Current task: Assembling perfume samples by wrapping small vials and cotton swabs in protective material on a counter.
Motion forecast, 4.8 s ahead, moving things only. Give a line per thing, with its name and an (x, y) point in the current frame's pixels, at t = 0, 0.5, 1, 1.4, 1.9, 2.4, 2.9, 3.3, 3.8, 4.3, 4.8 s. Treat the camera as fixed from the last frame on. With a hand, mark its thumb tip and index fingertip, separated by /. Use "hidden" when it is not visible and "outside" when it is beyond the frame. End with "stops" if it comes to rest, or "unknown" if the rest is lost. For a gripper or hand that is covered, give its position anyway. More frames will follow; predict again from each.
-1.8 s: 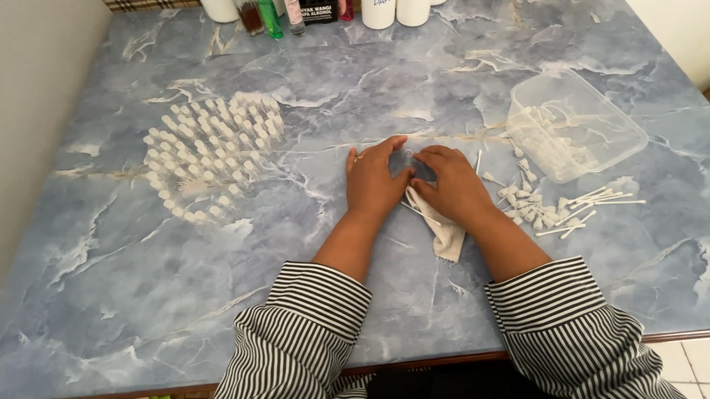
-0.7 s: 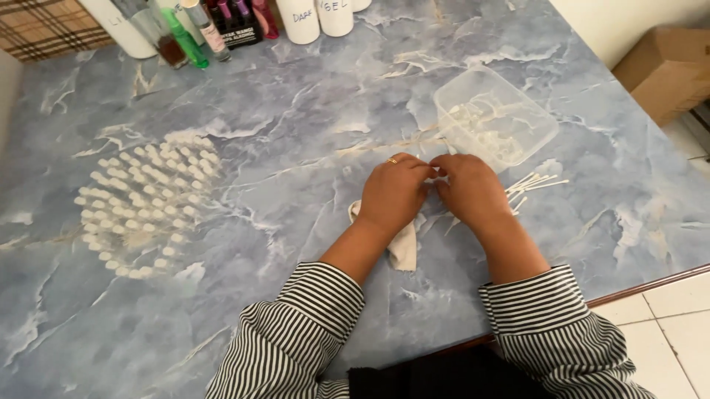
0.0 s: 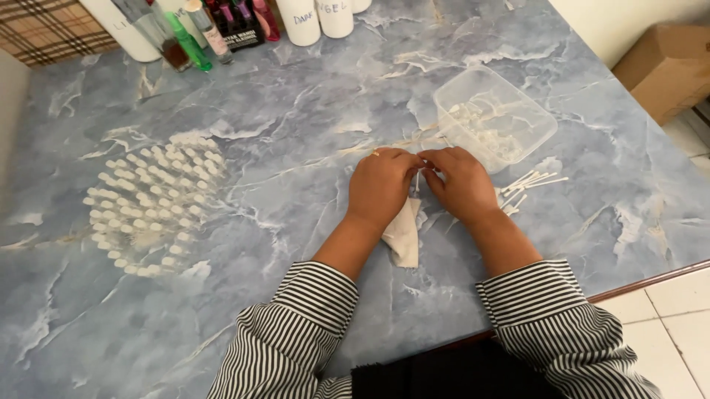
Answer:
white spray pump with dip tube: (418, 175) (366, 171) (353, 192) (333, 189) (335, 185) (351, 194) (353, 199) (342, 191) (344, 184) (342, 192) hidden
beige wiping cloth: (403, 234) (403, 234) (403, 234) (403, 234) (403, 234) (403, 234) (403, 234) (403, 234) (403, 234) (386, 224) (387, 226)
white cotton swab: (371, 230) (371, 230) (371, 230) (369, 220) (367, 206) (365, 191) (367, 195) (371, 185) (365, 177) (358, 179) (358, 179)
left hand: (413, 167)/(419, 167) (361, 180)/(358, 161) (347, 197)/(343, 183) (330, 186)/(334, 173) (337, 189)/(333, 173) (353, 199)/(352, 187) (355, 201)/(355, 189) (344, 196)/(343, 179) (343, 193)/(342, 176) (345, 197)/(346, 186) (362, 210)/(356, 193)
right hand: (429, 170)/(425, 156) (380, 165)/(379, 146) (363, 191)/(360, 169) (362, 225)/(364, 218) (369, 220)/(361, 212) (368, 190)/(362, 177) (368, 197)/(360, 175) (376, 188)/(373, 154) (372, 201)/(367, 179) (373, 191)/(372, 184) (366, 199)/(361, 185)

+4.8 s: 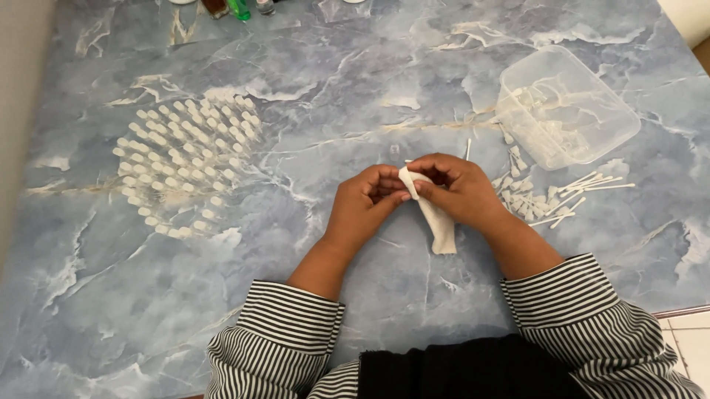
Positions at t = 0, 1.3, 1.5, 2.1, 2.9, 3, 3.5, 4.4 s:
white spray pump with dip tube: hidden (396, 173) (400, 183) (391, 172) (409, 135) stops
beige wiping cloth: (435, 215) (432, 214) (430, 212) (440, 220) (430, 233) stops
left hand: (411, 195)/(405, 175) (401, 177)/(400, 161) (408, 186)/(406, 160) (393, 176)/(394, 160) (396, 170)/(389, 138) (396, 172)/(393, 140) (394, 166)/(393, 153) (396, 159)/(400, 150)
right hand: (414, 182)/(410, 166) (419, 180)/(417, 164) (418, 178)/(418, 159) (417, 188)/(418, 178) (410, 139)/(407, 127) (407, 139)/(404, 129) (395, 152)/(393, 146) (395, 165)/(402, 122)

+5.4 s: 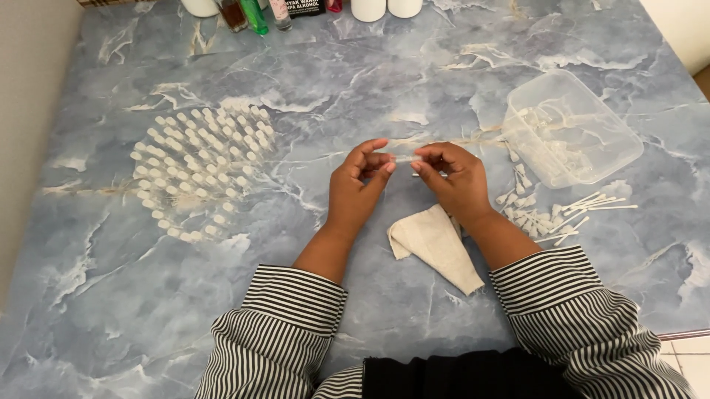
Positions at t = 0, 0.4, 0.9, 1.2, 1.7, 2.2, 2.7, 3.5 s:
small clear glass vial: (399, 158) (410, 167) (410, 165) (411, 163) (414, 164) (410, 168) (381, 178) (165, 195)
white spray pump with dip tube: (414, 158) (418, 161) (417, 163) (414, 155) (416, 161) (413, 162) (385, 175) (160, 190)
left hand: (394, 166)/(387, 143) (404, 172)/(407, 162) (404, 171)/(404, 155) (408, 175)/(409, 157) (407, 175)/(405, 158) (411, 181)/(410, 164) (371, 188)/(378, 174) (161, 204)/(155, 192)
right hand: (415, 164)/(418, 153) (412, 169)/(416, 152) (407, 171)/(412, 156) (409, 169)/(417, 150) (409, 168)/(413, 154) (408, 170)/(413, 159) (383, 182)/(385, 176) (167, 196)/(157, 195)

